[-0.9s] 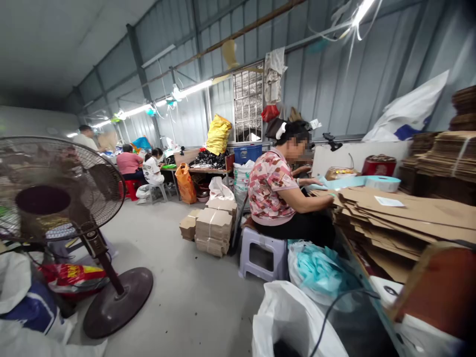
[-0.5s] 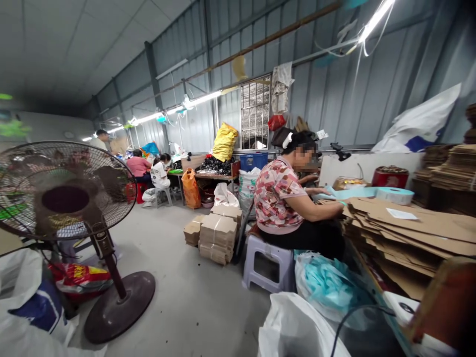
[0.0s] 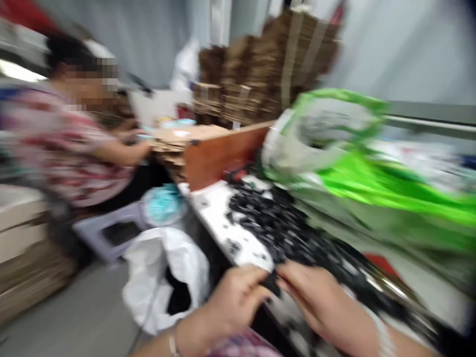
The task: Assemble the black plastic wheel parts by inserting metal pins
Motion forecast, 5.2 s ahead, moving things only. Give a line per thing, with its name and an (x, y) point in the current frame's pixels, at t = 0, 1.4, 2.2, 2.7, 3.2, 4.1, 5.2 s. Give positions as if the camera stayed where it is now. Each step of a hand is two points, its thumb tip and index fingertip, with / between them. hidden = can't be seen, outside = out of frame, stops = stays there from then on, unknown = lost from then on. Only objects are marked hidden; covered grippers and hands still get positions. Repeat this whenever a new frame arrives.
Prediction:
black plastic wheel with stem: (272, 282) (384, 350) (329, 286) hidden hidden hidden hidden
black plastic wheel disc: hidden hidden hidden hidden hidden (351, 307) (364, 322)
left hand: (277, 291)/(277, 292) (363, 350)/(370, 339) (315, 288)/(329, 277) unknown

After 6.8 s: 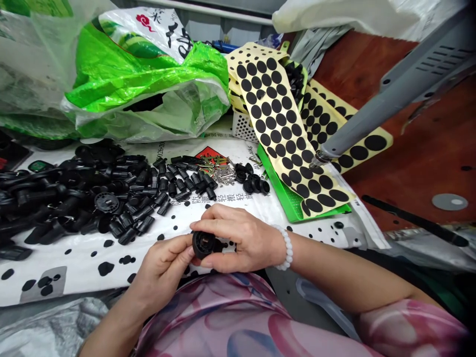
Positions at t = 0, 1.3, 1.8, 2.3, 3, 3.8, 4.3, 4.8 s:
black plastic wheel disc: (203, 243) (196, 245) (212, 234) (238, 202) (215, 228) (213, 249) (213, 257) (213, 252)
black plastic cylindrical stem: hidden hidden (198, 238) (170, 206) (189, 235) (196, 254) (195, 261) (197, 252)
thin metal pin: hidden hidden hidden hidden (205, 225) (214, 243) (221, 256) (222, 250)
left hand: (201, 251)/(209, 248) (192, 246)/(205, 247) (195, 246)/(200, 231) (173, 210)/(173, 200) (185, 238)/(188, 227) (199, 256)/(205, 248) (200, 265)/(200, 252) (201, 257)/(203, 244)
right hand: (203, 268)/(191, 233) (205, 246)/(199, 246) (222, 227)/(218, 228) (247, 199)/(240, 203) (223, 224)/(224, 222) (230, 253)/(217, 250) (226, 256)/(217, 258) (228, 256)/(218, 254)

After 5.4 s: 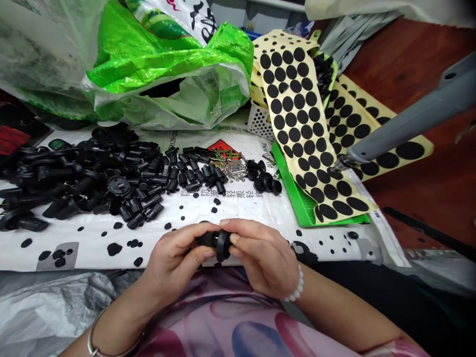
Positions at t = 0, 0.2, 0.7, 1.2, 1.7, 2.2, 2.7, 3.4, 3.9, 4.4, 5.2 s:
black plastic wheel disc: (222, 245) (226, 247) (230, 251) (226, 249) (223, 246) (222, 261) (225, 242) (215, 232) (210, 212) (207, 227) (199, 231)
black plastic cylindrical stem: (206, 240) (207, 243) (208, 251) (207, 249) (204, 243) (204, 260) (206, 247) (195, 240) (203, 228) hidden hidden
left hand: (208, 247)/(218, 229) (211, 249)/(222, 236) (214, 258)/(223, 244) (212, 255)/(220, 244) (209, 251)/(218, 242) (211, 266)/(226, 256) (208, 252)/(216, 238) (205, 243)/(210, 237) (207, 231)/(200, 215) (201, 249)/(219, 223) (201, 247)/(195, 206)
right hand: (236, 249)/(226, 248) (240, 249)/(231, 246) (242, 249)/(233, 245) (238, 248)/(228, 247) (231, 269)/(221, 233) (231, 270)/(217, 247) (222, 265)/(217, 234) (213, 251)/(205, 223) (207, 235)/(206, 221) (215, 240)/(210, 229) (216, 253)/(209, 241)

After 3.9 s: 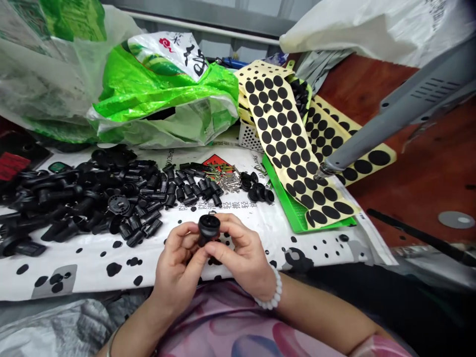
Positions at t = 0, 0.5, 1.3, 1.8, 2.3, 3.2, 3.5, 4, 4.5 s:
black plastic wheel disc: (209, 224) (206, 239) (199, 243) (209, 238) (240, 215) (244, 221) (233, 227) (234, 191) (234, 191)
black plastic cylindrical stem: (204, 239) hidden hidden (194, 218) (211, 201) hidden hidden (197, 222) (193, 217)
left hand: (207, 242)/(200, 227) (202, 260)/(218, 233) (202, 258)/(196, 218) (195, 223)/(193, 207) (221, 207)/(213, 193) (243, 227)/(245, 208) (230, 234)/(237, 219) (198, 233)/(199, 214) (200, 227)/(198, 212)
right hand: (208, 245)/(206, 233) (215, 251)/(210, 240) (216, 263)/(209, 251) (214, 244)/(206, 231) (244, 223)/(242, 209) (253, 226)/(250, 213) (249, 232)/(244, 214) (253, 205)/(250, 198) (252, 195)/(248, 175)

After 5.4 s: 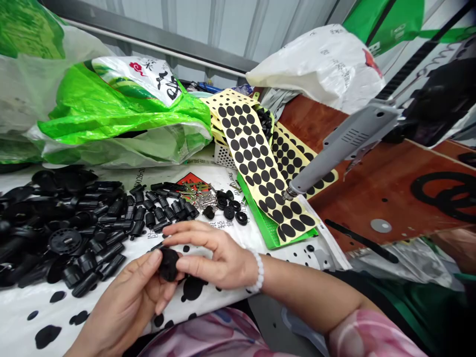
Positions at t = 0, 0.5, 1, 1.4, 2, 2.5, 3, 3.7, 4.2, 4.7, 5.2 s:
black plastic wheel disc: (168, 263) (140, 263) (144, 258) (150, 264) (166, 273) (176, 274) (183, 271) (182, 280) (180, 281) (183, 283) (207, 259)
thin metal pin: hidden hidden (208, 183) (189, 236) (176, 273) (182, 274) hidden hidden hidden hidden (196, 261)
left hand: (169, 251)/(176, 259) (150, 258)/(140, 252) (134, 249)/(154, 232) (140, 255)/(161, 245) (162, 281)/(169, 251) (179, 288)/(177, 254) (191, 282)/(186, 253) (172, 286)/(187, 268) (172, 284)/(181, 272) (175, 285)/(188, 278) (167, 259)/(167, 237)
right hand: (176, 263)/(164, 242) (203, 182)/(206, 180) (209, 178)/(206, 180) (196, 232)/(196, 229) (192, 281)/(183, 280) (187, 277)/(184, 282) (192, 263)/(192, 270) (187, 284)/(186, 277) (174, 309)/(177, 269) (183, 294)/(182, 273) (214, 255)/(212, 257)

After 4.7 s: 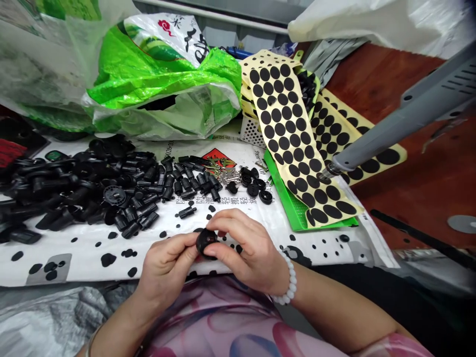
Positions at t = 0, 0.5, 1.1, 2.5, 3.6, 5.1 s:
black plastic cylindrical stem: (186, 212) (187, 212) (185, 231) (203, 240) (206, 240) hidden
black plastic wheel disc: (206, 242) (229, 226) (232, 227) (217, 242) (218, 237) hidden
left hand: (199, 243)/(210, 240) (192, 222)/(192, 203) (191, 234)/(199, 219) (207, 241)/(216, 229) (209, 244)/(217, 238) unknown
right hand: (207, 249)/(206, 232) (237, 224)/(234, 224) (241, 224)/(238, 225) (223, 257)/(211, 229) (216, 273)/(211, 218) (256, 176)/(252, 165)

